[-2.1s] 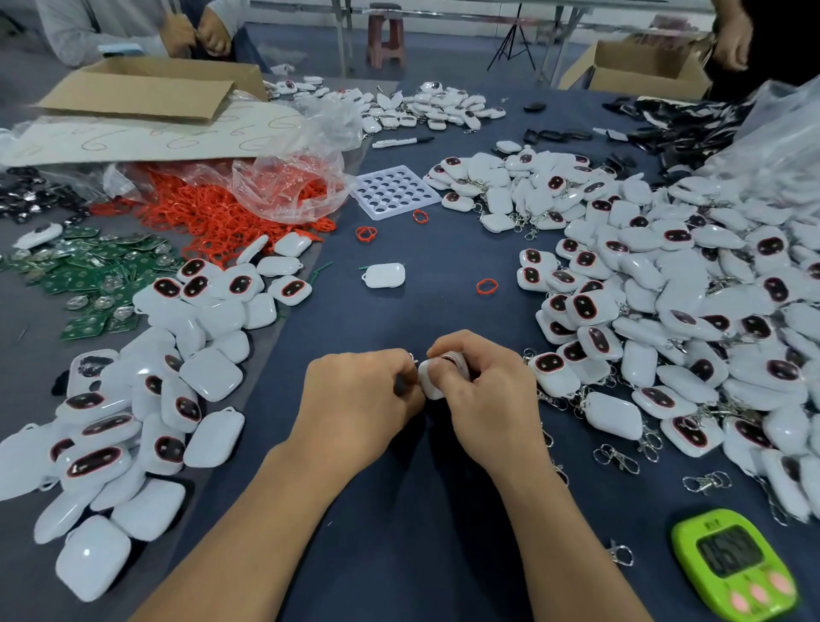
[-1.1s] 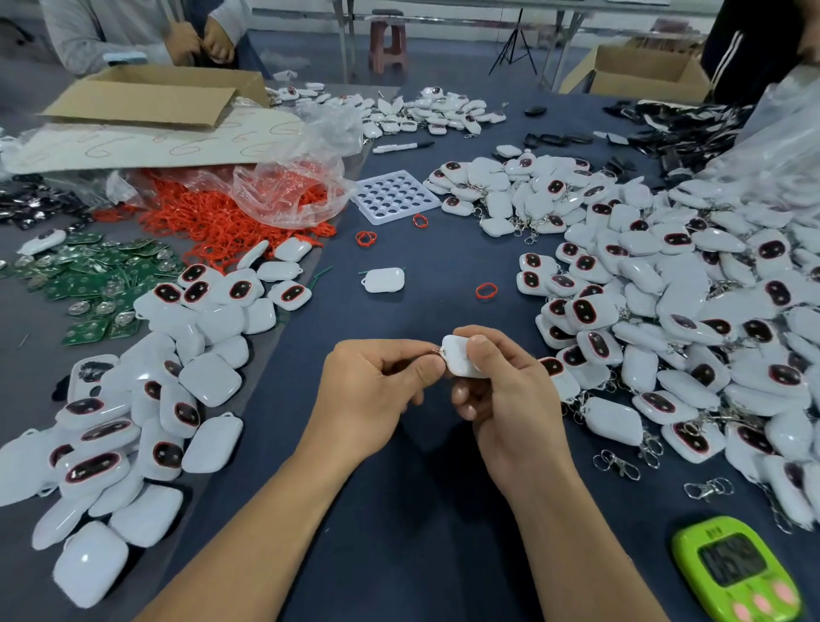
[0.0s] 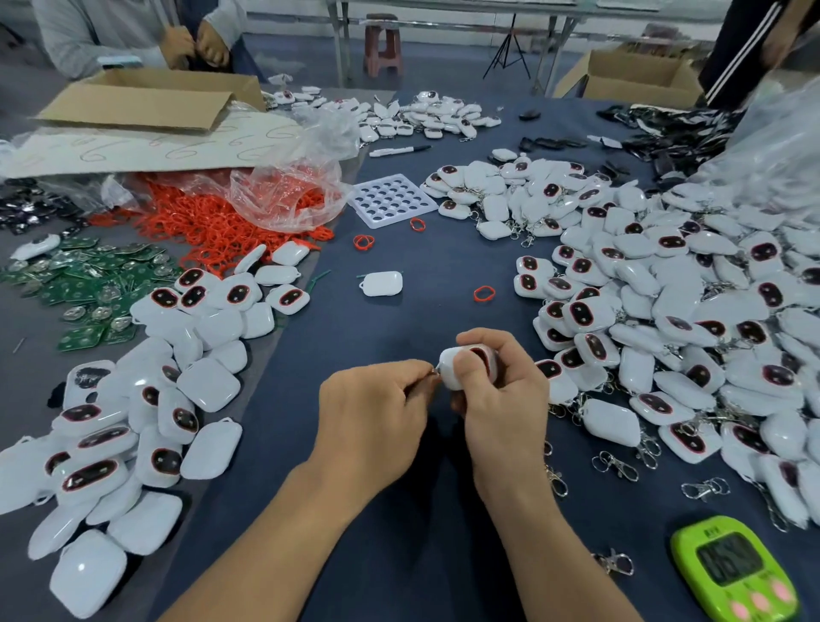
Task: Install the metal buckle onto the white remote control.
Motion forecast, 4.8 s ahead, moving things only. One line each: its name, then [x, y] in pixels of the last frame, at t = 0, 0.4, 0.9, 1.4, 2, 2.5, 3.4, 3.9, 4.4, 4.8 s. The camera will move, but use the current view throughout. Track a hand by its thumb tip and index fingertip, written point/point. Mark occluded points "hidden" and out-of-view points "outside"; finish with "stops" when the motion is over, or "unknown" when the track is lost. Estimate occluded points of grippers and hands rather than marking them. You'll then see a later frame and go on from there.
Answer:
white remote control: [466, 367] [466, 363] [466, 367] [461, 371] [461, 367] [455, 375] [456, 369] [464, 368] [443, 372] [540, 309]
metal buckle: [433, 371] [434, 366] [430, 376] [438, 377] hidden hidden [425, 380] [432, 379] [413, 370] [508, 294]
left hand: [427, 373]/[413, 400] [437, 369]/[438, 380] [423, 380]/[436, 377] [410, 371]/[411, 400] [410, 367]/[430, 358] [398, 379]/[421, 389] [426, 385]/[424, 386] [432, 382]/[437, 393] [409, 367]/[405, 387] [393, 368]/[407, 353]
right hand: [460, 358]/[454, 345] [467, 353]/[457, 344] [466, 353]/[454, 348] [461, 353]/[448, 347] [461, 349]/[452, 349] [448, 356]/[442, 354] [449, 352]/[445, 349] [460, 354]/[454, 347] [441, 363]/[430, 355] [531, 317]/[516, 298]

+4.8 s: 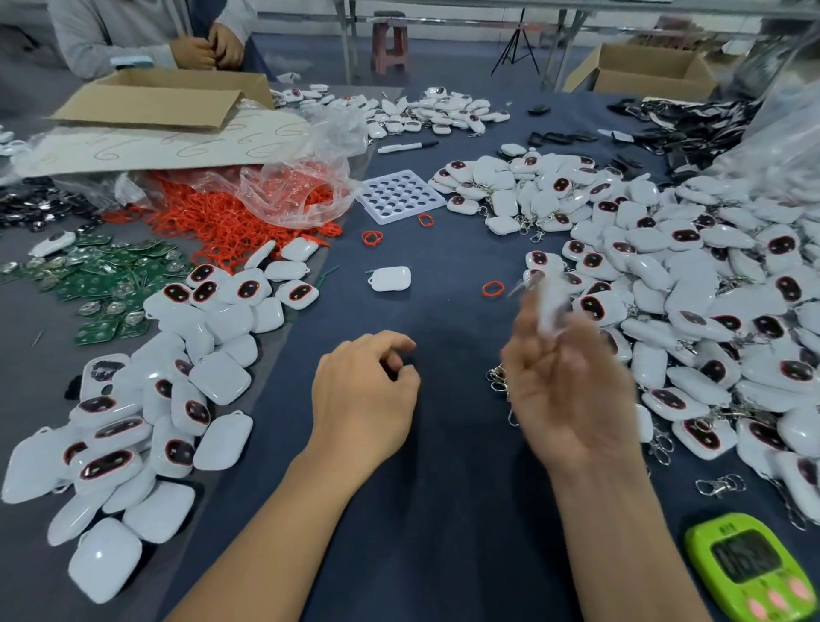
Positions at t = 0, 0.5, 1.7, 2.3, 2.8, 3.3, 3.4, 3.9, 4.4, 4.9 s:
white remote control: [389, 278] [397, 274] [565, 387] [467, 339] [452, 344] [458, 356] [460, 356] [474, 352] [465, 354] [466, 354]
metal buckle: hidden hidden hidden [420, 371] [408, 352] [417, 343] [425, 342] [436, 341] [421, 348] [423, 358]
left hand: [402, 363]/[416, 347] [409, 325]/[393, 267] [520, 408]/[535, 393] [416, 345]/[440, 331] [394, 356]/[409, 320] [406, 333]/[426, 321] [412, 334]/[432, 319] [426, 345]/[439, 330] [416, 346]/[422, 331] [419, 351]/[425, 335]
right hand: [542, 310]/[526, 292] [448, 382]/[437, 359] [555, 372]/[568, 370] [458, 322]/[468, 331] [441, 359]/[427, 333] [423, 355]/[419, 347] [419, 348]/[415, 347] [438, 351]/[432, 349] [426, 357]/[420, 358] [430, 357]/[422, 354]

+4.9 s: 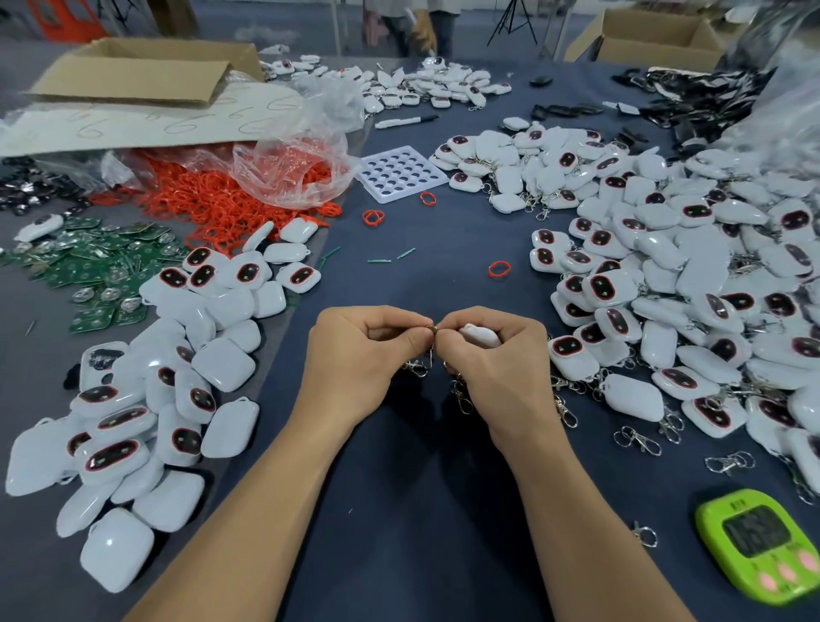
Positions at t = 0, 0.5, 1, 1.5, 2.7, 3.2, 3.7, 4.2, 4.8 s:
white remote control: [480, 336] [479, 333] [475, 338] [476, 326] [452, 327] [450, 336] [463, 322] stops
metal buckle: [432, 341] [433, 339] [431, 353] [391, 301] [424, 322] [425, 323] [435, 324] [433, 330] [429, 332]
left hand: [427, 333]/[434, 317] [432, 344]/[435, 337] [426, 355]/[436, 349] [390, 307]/[390, 311] [415, 343]/[428, 341] [423, 336]/[425, 342] [432, 321]/[437, 314] [436, 334]/[436, 329] [419, 330]/[421, 343]
right hand: [440, 340]/[431, 336] [442, 340]/[432, 342] [443, 349]/[432, 352] [462, 348]/[462, 323] [446, 318]/[452, 313] [442, 324]/[448, 324] [464, 318]/[464, 310] [460, 317]/[452, 307] [458, 318]/[455, 306]

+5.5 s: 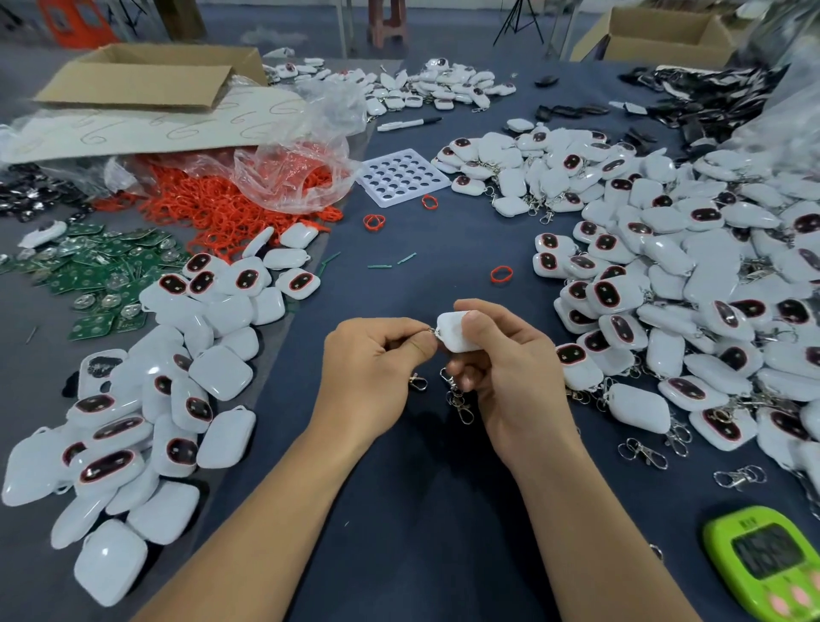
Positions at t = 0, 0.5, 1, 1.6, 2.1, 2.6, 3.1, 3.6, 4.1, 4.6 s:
white remote control: [461, 331] [465, 333] [466, 335] [476, 329] [466, 333] [562, 248] [764, 232] stops
white remote control: [297, 283] [297, 283] [297, 283] [297, 283] [297, 283] [297, 283] [294, 280] [318, 306] [405, 313] [430, 337]
metal buckle: [433, 332] [431, 340] [440, 344] [448, 340] [441, 348] hidden hidden hidden hidden hidden
left hand: [430, 334]/[442, 341] [420, 338]/[419, 365] [431, 350]/[427, 375] [448, 343]/[459, 355] [434, 353]/[419, 375] [379, 335]/[389, 309] [362, 318]/[329, 279] [329, 312]/[327, 289] [382, 300]/[399, 291] [366, 350]/[402, 339]
right hand: [462, 322]/[453, 312] [463, 325]/[458, 314] [467, 323]/[456, 314] [478, 321]/[462, 311] [469, 325]/[457, 312] [520, 307]/[519, 256] [461, 354]/[448, 317] [459, 344]/[451, 317] [454, 323]/[429, 315] [456, 325]/[455, 303]

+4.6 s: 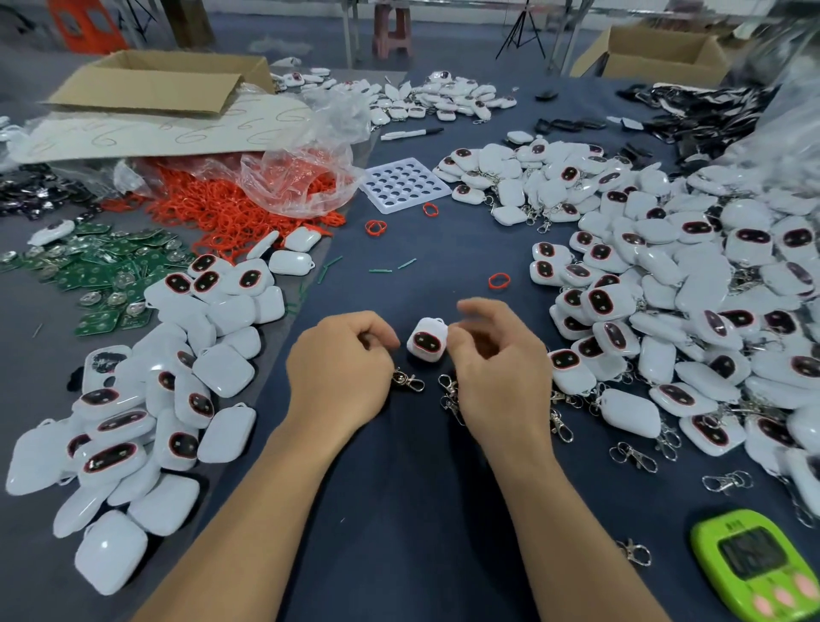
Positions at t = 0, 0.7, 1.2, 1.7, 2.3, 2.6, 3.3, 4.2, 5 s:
white remote control: [428, 340] [465, 348] [460, 352] [459, 355] [479, 349] [475, 351] [479, 350] [468, 356] [464, 358]
metal buckle: [400, 377] [402, 372] [417, 363] [412, 340] [427, 340] [430, 338] [430, 348] [400, 338] [395, 348]
left hand: [365, 351]/[401, 341] [391, 358]/[407, 347] [408, 359]/[410, 357] [400, 344]/[418, 330] [419, 344]/[433, 332] [420, 341]/[434, 334] [424, 360]/[435, 350] [388, 331]/[396, 323] [387, 359]/[397, 357]
right hand: [454, 328]/[453, 307] [460, 360]/[440, 322] [457, 363]/[446, 347] [426, 361]/[422, 352] [433, 345]/[433, 347] [430, 345]/[431, 346] [438, 353]/[428, 350] [423, 363]/[421, 342] [424, 365]/[419, 353]

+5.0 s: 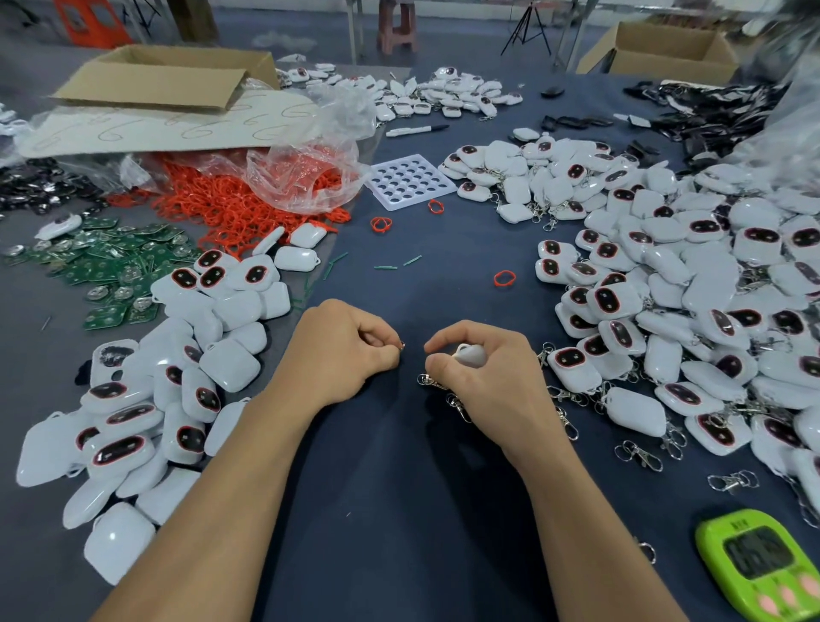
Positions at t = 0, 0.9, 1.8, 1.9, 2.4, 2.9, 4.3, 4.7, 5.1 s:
white remote control: [470, 355] [467, 357] [467, 356] [469, 352] [461, 334] [444, 340] [455, 345] [464, 342] [470, 334]
metal buckle: [401, 345] [420, 359] [418, 360] [408, 342] [414, 352] [417, 350] [429, 346] [437, 344] [439, 339]
left hand: [392, 355]/[402, 354] [409, 370]/[421, 367] [409, 368]/[419, 365] [390, 337]/[398, 329] [409, 362]/[414, 358] [405, 366]/[421, 360] [438, 335]/[428, 343] [437, 357]/[438, 345] [439, 342]/[442, 344]
right hand: [429, 362]/[424, 350] [425, 361]/[419, 358] [425, 364]/[419, 362] [427, 353]/[424, 340] [449, 339]/[449, 296] [446, 337]/[434, 325] [460, 340]/[444, 329] [467, 337]/[450, 324] [474, 323]/[468, 299]

